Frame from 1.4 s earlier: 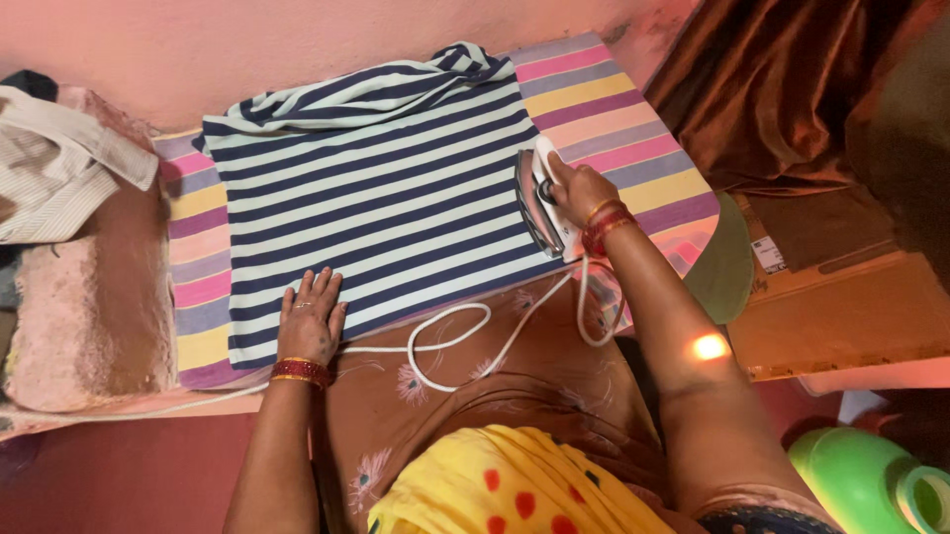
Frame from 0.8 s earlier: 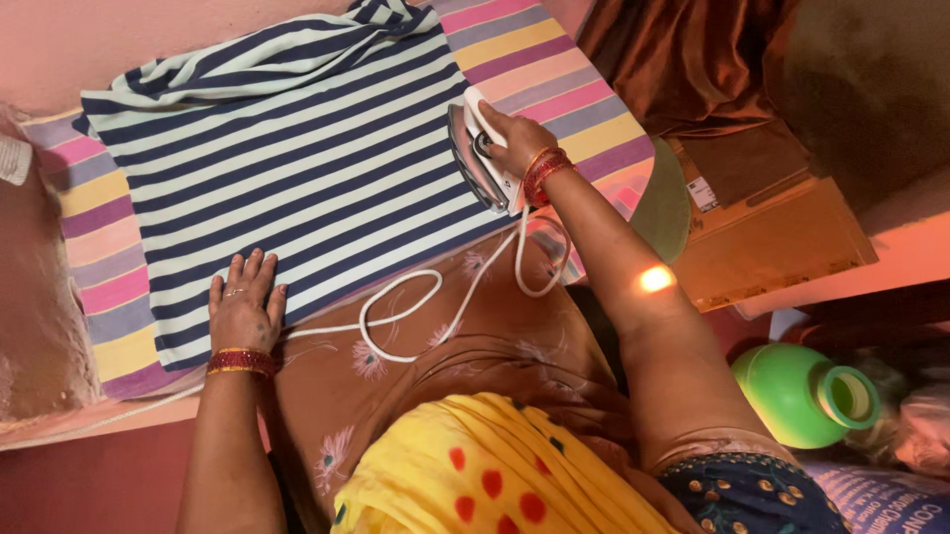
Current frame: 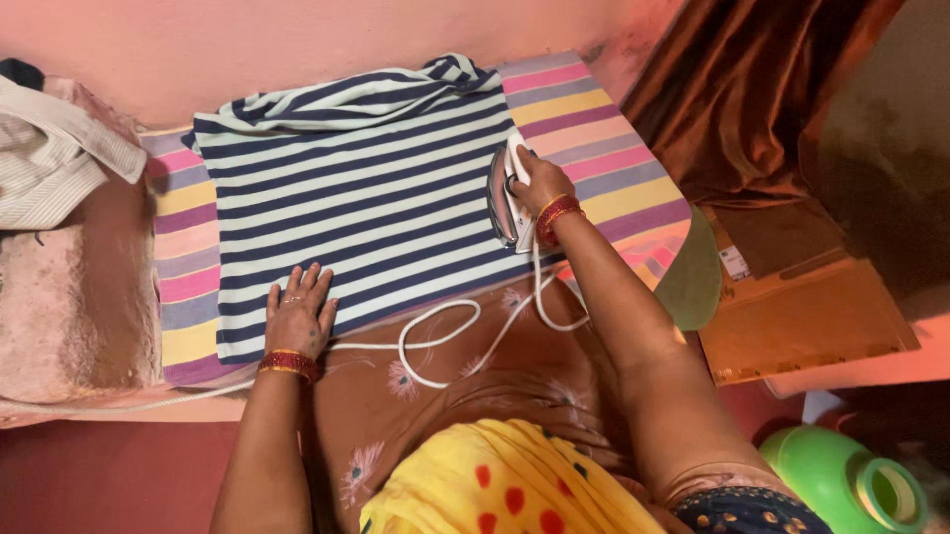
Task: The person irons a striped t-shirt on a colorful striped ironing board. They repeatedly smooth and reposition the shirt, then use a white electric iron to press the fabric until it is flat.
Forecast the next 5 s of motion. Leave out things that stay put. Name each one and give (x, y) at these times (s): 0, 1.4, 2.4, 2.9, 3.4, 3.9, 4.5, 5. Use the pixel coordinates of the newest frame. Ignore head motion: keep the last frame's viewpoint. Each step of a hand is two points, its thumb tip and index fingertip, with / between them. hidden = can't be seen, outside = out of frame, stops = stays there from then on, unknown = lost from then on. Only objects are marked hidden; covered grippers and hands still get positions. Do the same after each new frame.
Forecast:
white electric iron: (511, 193) (484, 161) (421, 162) (409, 184) (388, 169) (353, 174) (323, 188) (292, 188)
right hand: (515, 187)/(521, 145) (490, 150)/(488, 109) (421, 152)/(415, 109) (410, 174)/(399, 129) (387, 161)/(377, 117) (352, 166)/(338, 120) (322, 178)/(300, 132) (288, 178)/(267, 134)

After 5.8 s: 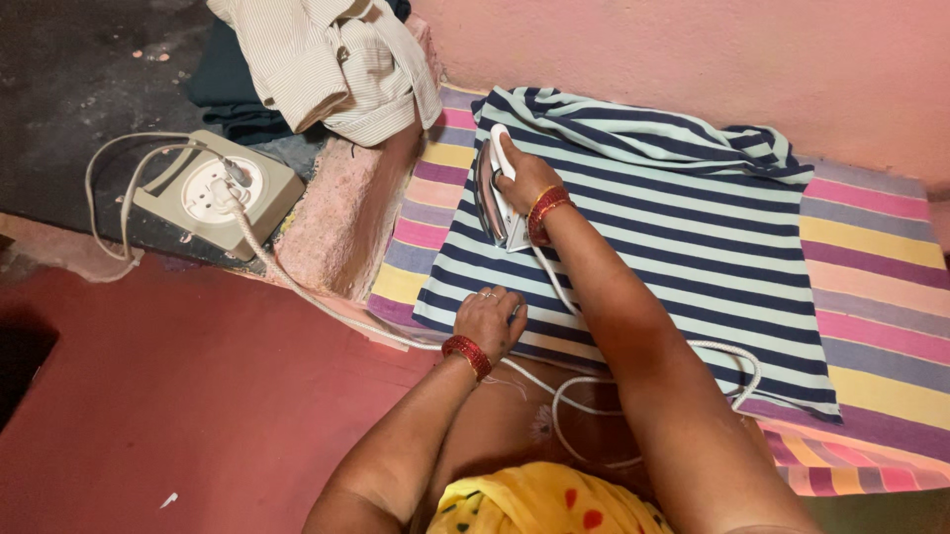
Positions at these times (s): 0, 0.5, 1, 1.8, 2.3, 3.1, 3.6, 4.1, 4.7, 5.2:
white electric iron: (497, 188) (489, 166) (503, 218) (494, 217) (494, 225) (470, 275) (478, 304) (491, 318) (524, 341) (532, 276)
left hand: (524, 308)/(517, 308) (523, 307)/(518, 307) (499, 297)/(497, 296) (424, 296)/(416, 287) (427, 289)/(419, 289) (410, 257)/(406, 260) (405, 253)/(409, 250) (398, 244)/(406, 237) (420, 247)/(428, 236) (484, 287)/(470, 252)
right hand: (500, 179)/(503, 130) (493, 159)/(496, 110) (505, 208)/(510, 155) (498, 208)/(502, 157) (495, 216)/(502, 164) (470, 266)/(469, 208) (483, 304)/(469, 243) (499, 325)/(481, 262) (528, 341)/(504, 283) (534, 277)/(536, 222)

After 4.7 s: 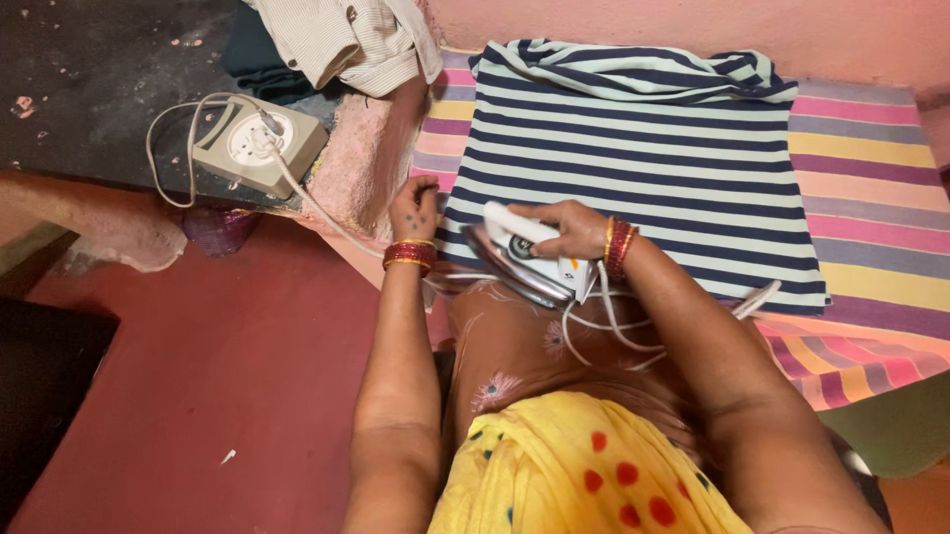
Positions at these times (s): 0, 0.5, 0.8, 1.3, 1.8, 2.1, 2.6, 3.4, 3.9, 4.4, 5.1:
white electric iron: (530, 255) (532, 202) (519, 176) (508, 141) (499, 145) (493, 126) (503, 130) (587, 138) (641, 146) (684, 151) (750, 162)
left hand: (428, 192)/(434, 181) (491, 225)/(474, 195) (492, 226)/(469, 195) (498, 226)/(468, 193) (500, 231)/(471, 197) stops
right hand: (533, 254)/(506, 206) (533, 201)/(531, 152) (519, 170)/(521, 123) (506, 132)/(515, 89) (498, 135)/(501, 93) (493, 116)/(496, 74) (505, 121)/(513, 79) (592, 129)/(610, 87) (647, 138)/(670, 98) (690, 144)/(720, 104) (757, 155)/(795, 117)

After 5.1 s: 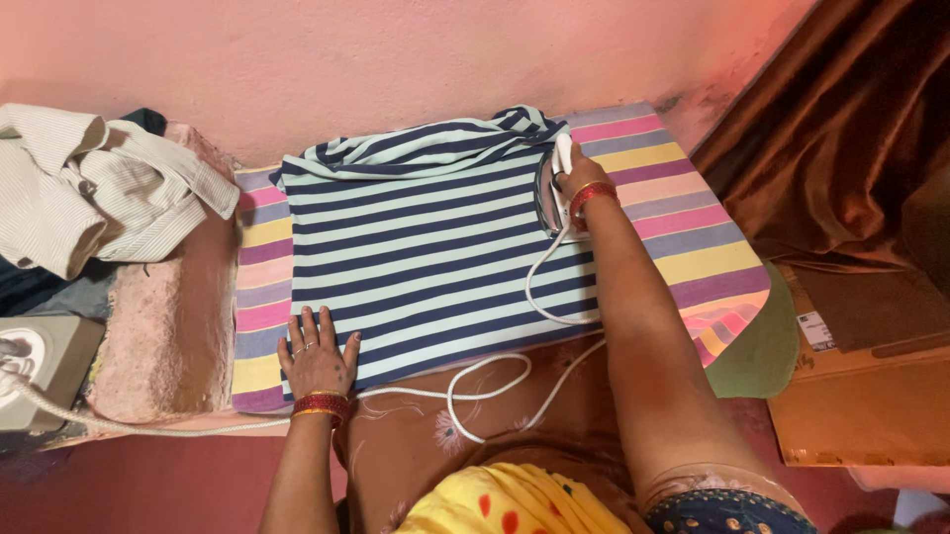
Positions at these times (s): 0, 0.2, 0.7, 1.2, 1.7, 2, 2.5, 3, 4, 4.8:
white electric iron: (558, 185) (559, 182) (572, 185) (599, 202) (608, 223) (608, 241) (602, 258) (597, 288) (536, 303) (488, 312)
left hand: (357, 333)/(321, 307) (355, 333)/(319, 307) (352, 332)/(316, 305) (351, 331)/(315, 306) (350, 332)/(316, 306) (347, 333)/(314, 307) (338, 337)/(309, 311) (327, 342)/(311, 320) (314, 337)/(301, 316) (290, 331)/(277, 312)
right hand: (560, 179)/(576, 140) (561, 176)/(577, 138) (577, 178)/(589, 138) (604, 197)/(616, 153) (619, 225)/(623, 173) (626, 246)/(617, 193) (629, 261)/(620, 235) (597, 283)/(629, 265) (530, 298)/(565, 276) (478, 315)/(519, 289)

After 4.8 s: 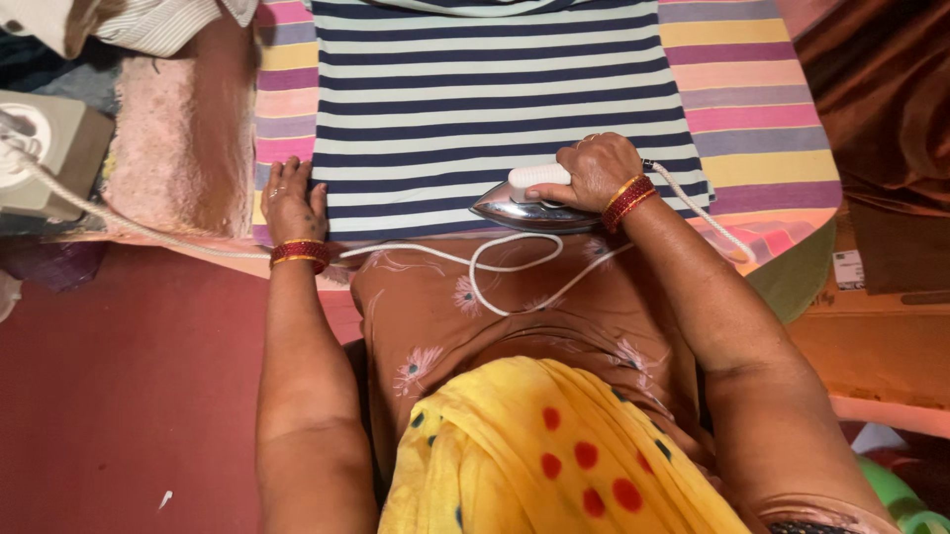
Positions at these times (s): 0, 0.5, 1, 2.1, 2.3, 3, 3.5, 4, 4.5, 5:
white electric iron: (537, 197) (484, 202) (444, 201) (394, 170) (384, 183) (436, 198) (461, 170) (544, 135) (622, 151) (644, 171)
left hand: (322, 187)/(309, 164) (325, 186)/(311, 164) (317, 177)/(307, 162) (300, 180)/(305, 156) (293, 172)/(303, 156) (345, 167)/(346, 144) (384, 187)/(360, 153) (384, 188)/(361, 154) (376, 190)/(353, 156) (375, 191)/(357, 159)
right hand: (528, 197)/(574, 178) (474, 198)/(516, 176) (430, 199)/(478, 175) (371, 159)/(424, 150) (364, 176)/(410, 157) (412, 187)/(459, 175) (463, 159)/(466, 140) (543, 120)/(565, 110) (626, 132)/(645, 128) (653, 164)/(650, 138)

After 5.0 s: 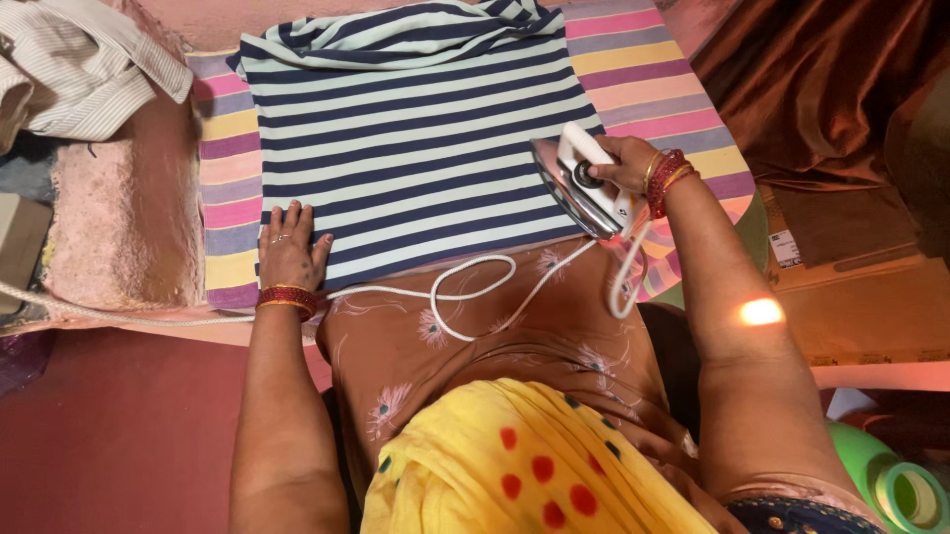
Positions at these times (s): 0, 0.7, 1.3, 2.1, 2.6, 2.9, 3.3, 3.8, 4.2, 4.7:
white electric iron: (583, 181) (501, 213) (467, 199) (474, 146) (491, 106) (510, 98) (550, 90) (563, 113) (582, 150) (570, 138)
left hand: (328, 235)/(307, 206) (324, 234)/(304, 207) (321, 232)/(305, 207) (397, 238)/(382, 206) (397, 241)/(381, 206) (397, 242)/(381, 208) (396, 241)/(380, 207) (394, 236)/(379, 201) (391, 237)/(377, 204) (311, 235)/(283, 209)
right hand: (590, 173)/(584, 149) (512, 211)/(491, 180) (472, 196)/(469, 163) (479, 138)/(468, 89) (494, 98)/(494, 52) (513, 90)/(519, 44) (552, 77)/(567, 35) (571, 106)/(583, 62) (592, 143)/(603, 94) (577, 129)/(587, 82)

